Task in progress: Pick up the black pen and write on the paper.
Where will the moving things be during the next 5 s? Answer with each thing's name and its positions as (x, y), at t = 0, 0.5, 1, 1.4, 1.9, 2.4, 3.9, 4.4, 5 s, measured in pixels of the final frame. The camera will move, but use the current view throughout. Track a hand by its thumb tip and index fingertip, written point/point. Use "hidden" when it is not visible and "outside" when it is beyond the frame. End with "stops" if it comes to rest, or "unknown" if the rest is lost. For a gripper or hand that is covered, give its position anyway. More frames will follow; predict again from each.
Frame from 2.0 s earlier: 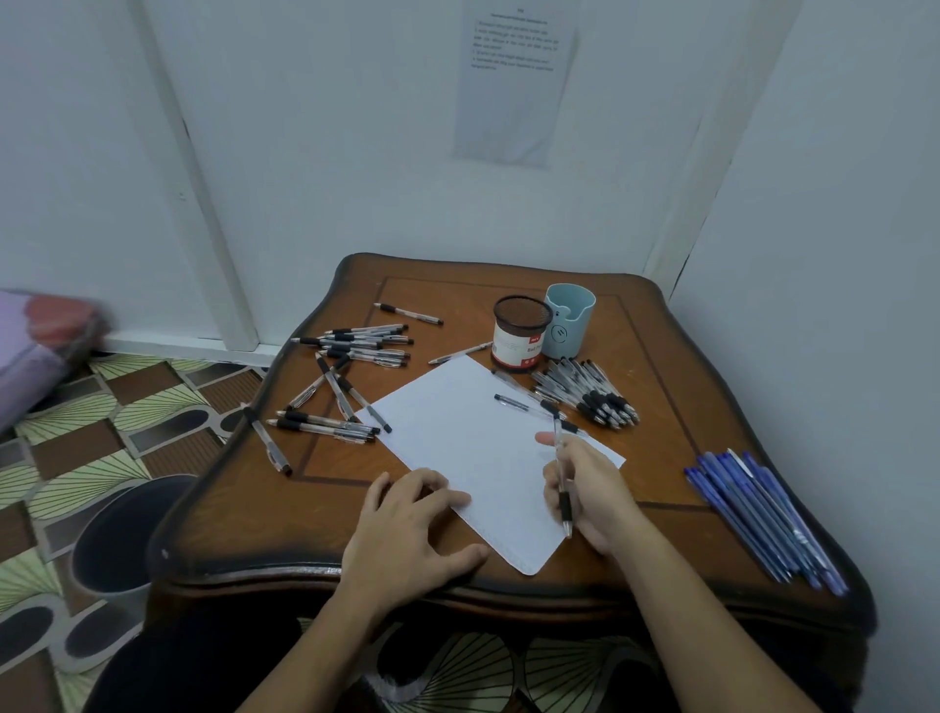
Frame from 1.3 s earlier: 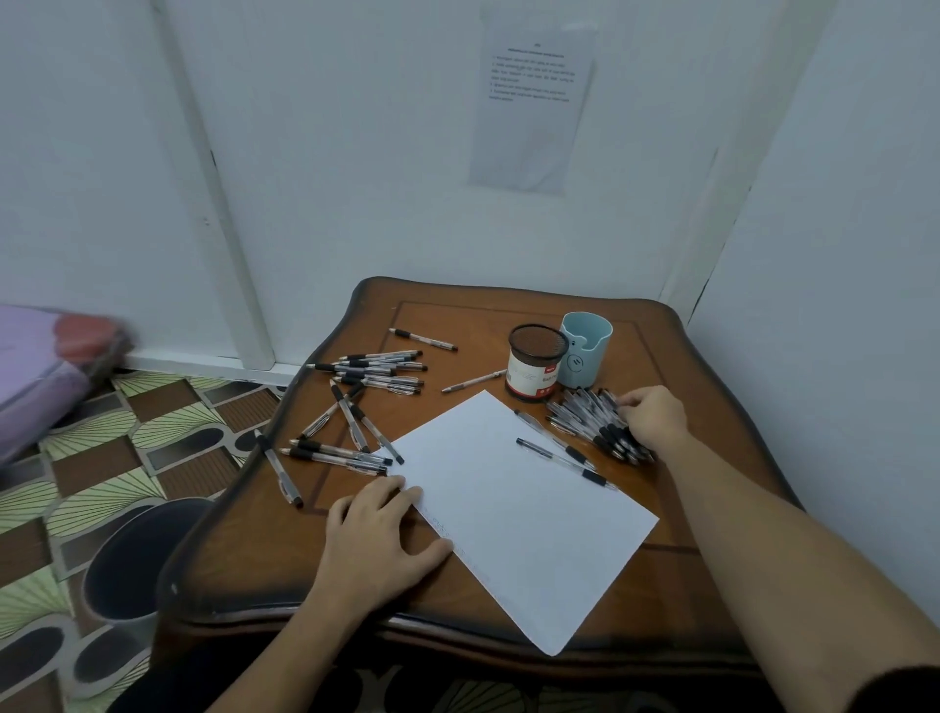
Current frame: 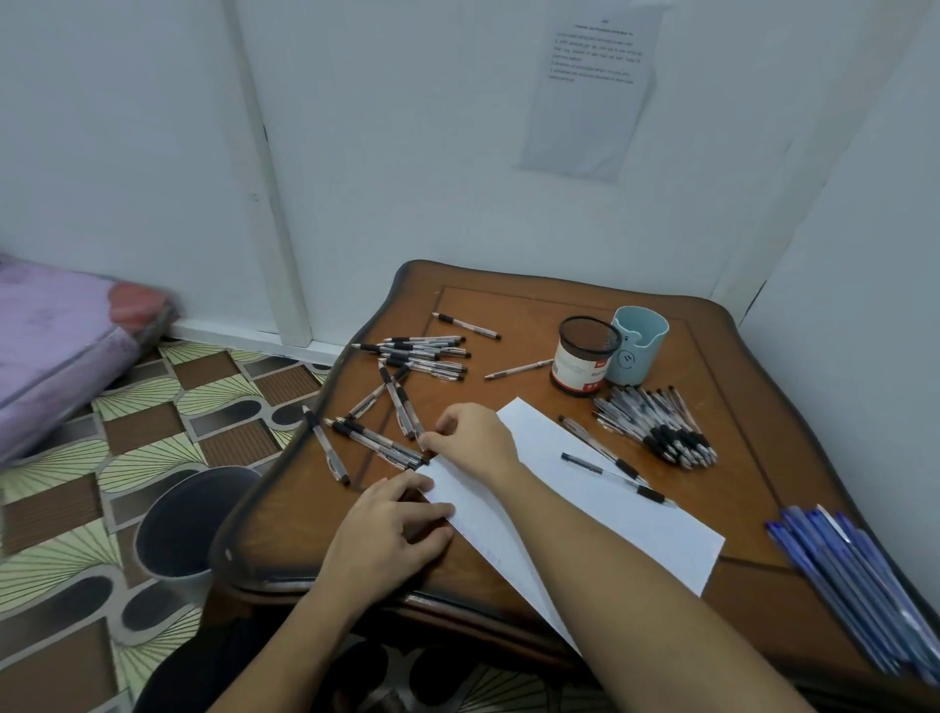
black pen with clear barrel: (410, 415) (472, 411) (551, 482) (629, 505) (633, 451) (547, 453) (496, 443) stops
left hand: (449, 526)/(456, 509) (453, 538)/(469, 520) (466, 554)/(486, 528) (464, 542)/(486, 530) (462, 544)/(487, 528) (451, 544)/(455, 518) stops
right hand: (421, 429)/(435, 431) (494, 402)/(492, 401) (544, 424)/(540, 409) (601, 445)/(596, 449) (623, 401)/(617, 380) (546, 394)/(517, 413) (462, 449)/(480, 460) stops

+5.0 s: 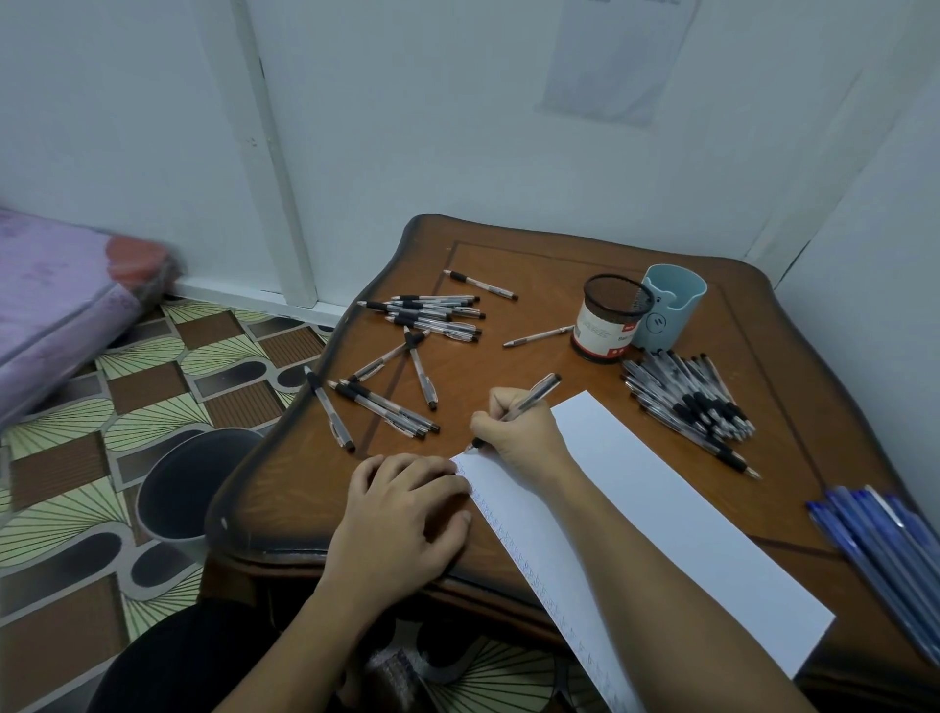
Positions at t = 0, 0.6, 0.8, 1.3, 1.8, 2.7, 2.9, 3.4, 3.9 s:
black pen with clear barrel: (514, 412) (516, 410) (517, 410) (552, 396) (531, 381) (650, 419) stops
black pen with clear barrel: (421, 372) (421, 372) (421, 372) (421, 372) (421, 372) (421, 372) (419, 368) (551, 341) (539, 382)
right hand: (472, 420)/(500, 428) (475, 423)/(503, 429) (475, 420)/(503, 428) (518, 372)/(517, 396) (531, 347)/(507, 361) (487, 380)/(486, 383) (417, 385)/(435, 382) (569, 302)/(568, 298) (544, 327)/(507, 344)

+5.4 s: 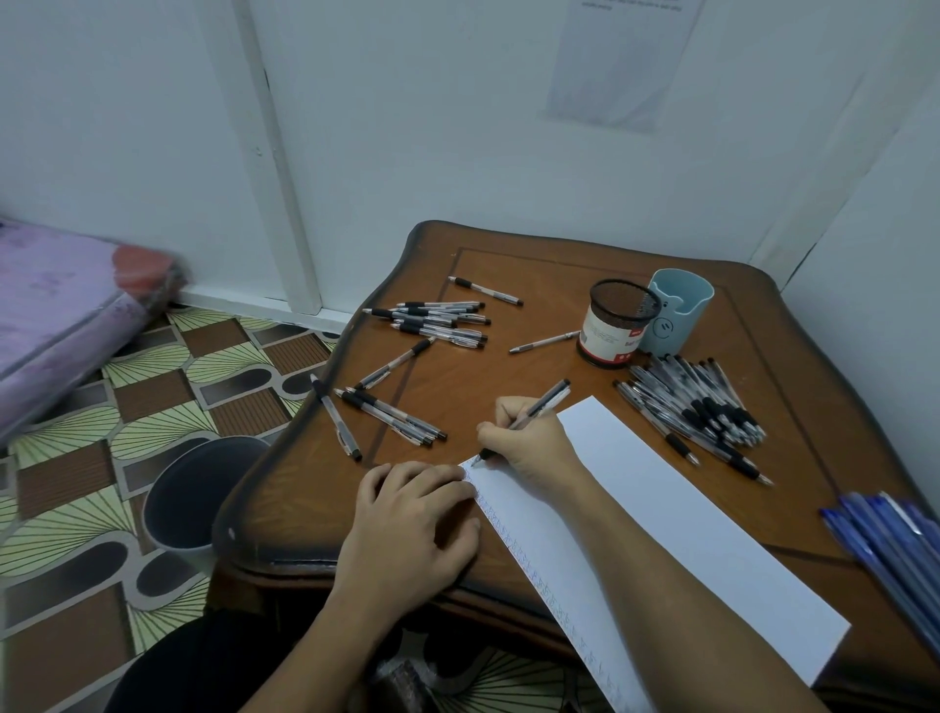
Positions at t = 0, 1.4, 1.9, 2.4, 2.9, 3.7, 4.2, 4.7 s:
black pen with clear barrel: (523, 420) (525, 421) (536, 404) (641, 376) hidden hidden hidden hidden
black pen with clear barrel: (385, 418) (385, 418) (385, 418) (385, 418) (385, 418) (554, 394) (551, 389) (530, 419)
right hand: (478, 432)/(509, 440) (487, 430)/(516, 439) (535, 360)/(513, 382) (636, 375)/(627, 350) (575, 394)/(567, 383) (563, 329)/(557, 314) (585, 347)/(537, 368) (490, 401)/(488, 418)

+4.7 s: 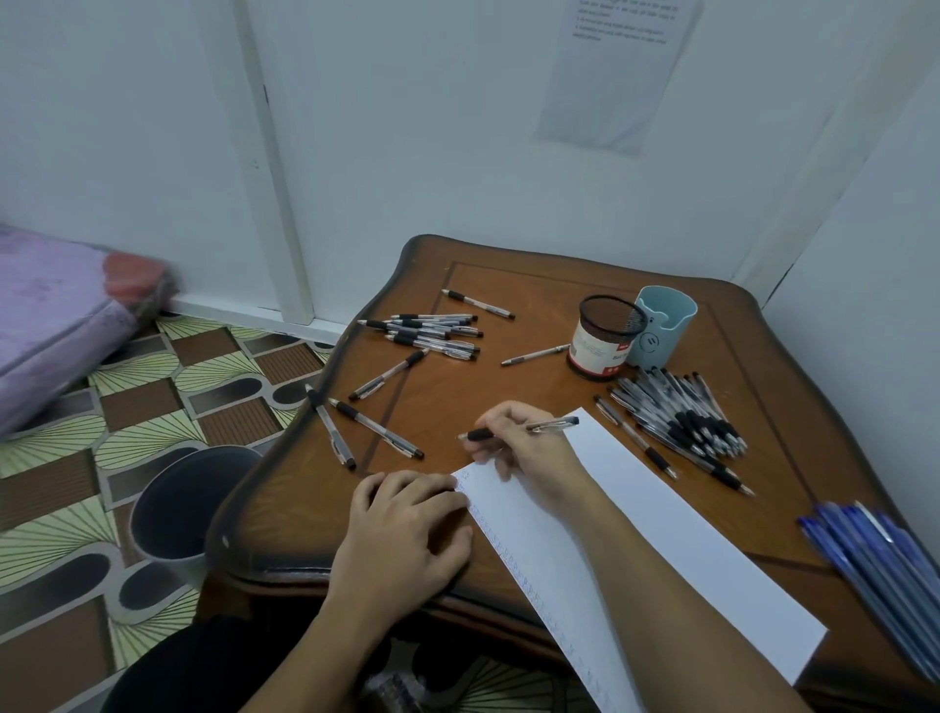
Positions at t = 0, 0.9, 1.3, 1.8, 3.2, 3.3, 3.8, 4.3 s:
black pen with clear barrel: (521, 429) (520, 437) (518, 439) (520, 439) (531, 430) (534, 427) (638, 410) hidden
right hand: (483, 411)/(481, 428) (473, 445)/(501, 459) (472, 445)/(504, 460) (477, 444)/(510, 459) (526, 400)/(509, 409) (528, 401)/(510, 409) (628, 410)/(621, 388) (403, 440)/(412, 431)

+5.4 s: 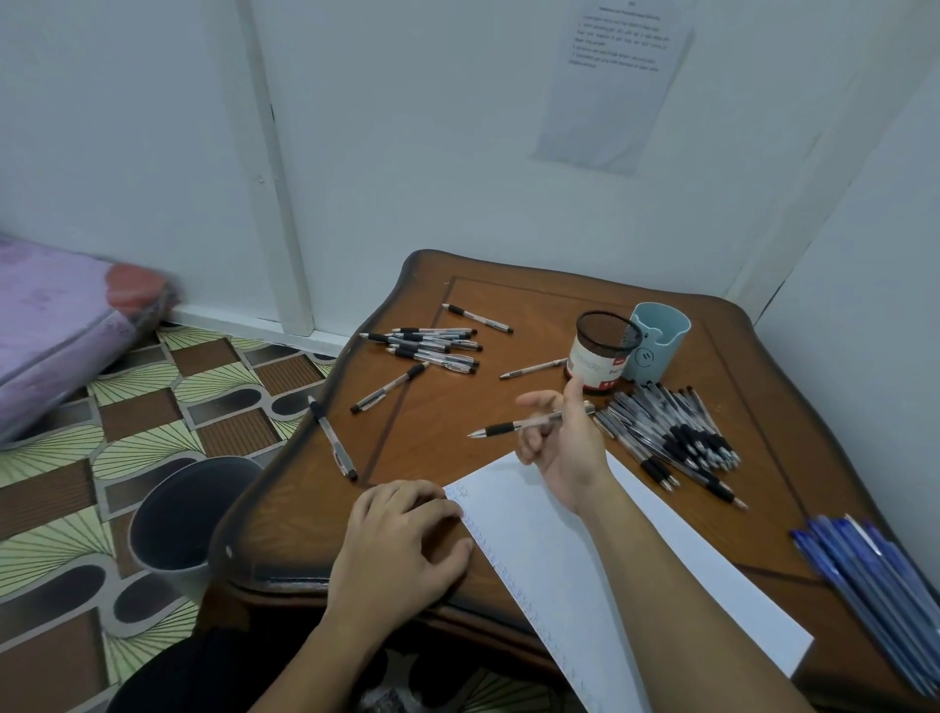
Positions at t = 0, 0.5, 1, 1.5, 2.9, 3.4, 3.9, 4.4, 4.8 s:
black pen with clear barrel: (529, 423) (533, 458) (520, 460) (521, 457) (525, 457) (539, 451) (549, 433) (630, 433) hidden
right hand: (567, 378)/(515, 406) (468, 447)/(499, 464) (475, 466)/(507, 482) (475, 465)/(509, 478) (484, 463)/(515, 480) (539, 398)/(512, 418) (539, 395)/(518, 390) (634, 432)/(617, 415) (515, 414)/(494, 412)

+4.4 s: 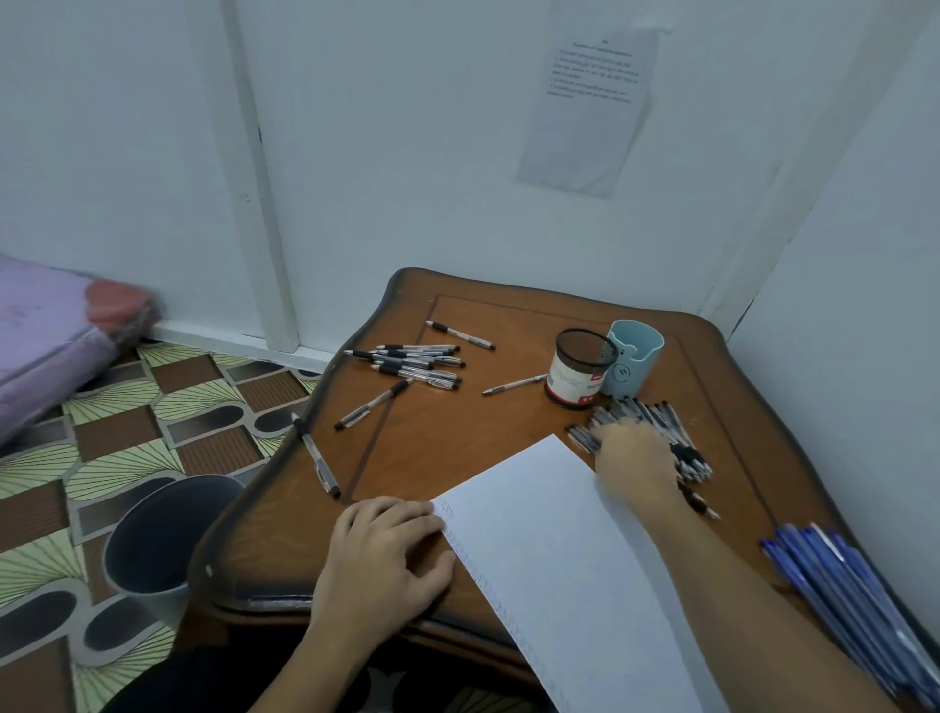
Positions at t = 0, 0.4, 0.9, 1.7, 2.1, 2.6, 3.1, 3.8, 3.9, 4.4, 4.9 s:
black pen with clear barrel: (373, 404) (373, 404) (372, 404) (488, 399) (457, 421) (466, 438) stops
left hand: (449, 554)/(444, 532) (440, 547)/(430, 526) (424, 527)/(413, 502) (425, 526)/(416, 495) stops
right hand: (611, 445)/(595, 429) (496, 430)/(476, 427) (363, 403)/(358, 401) (507, 358)/(467, 388) (453, 413)/(429, 413) (420, 435)/(439, 446) (428, 455)/(460, 460) stops

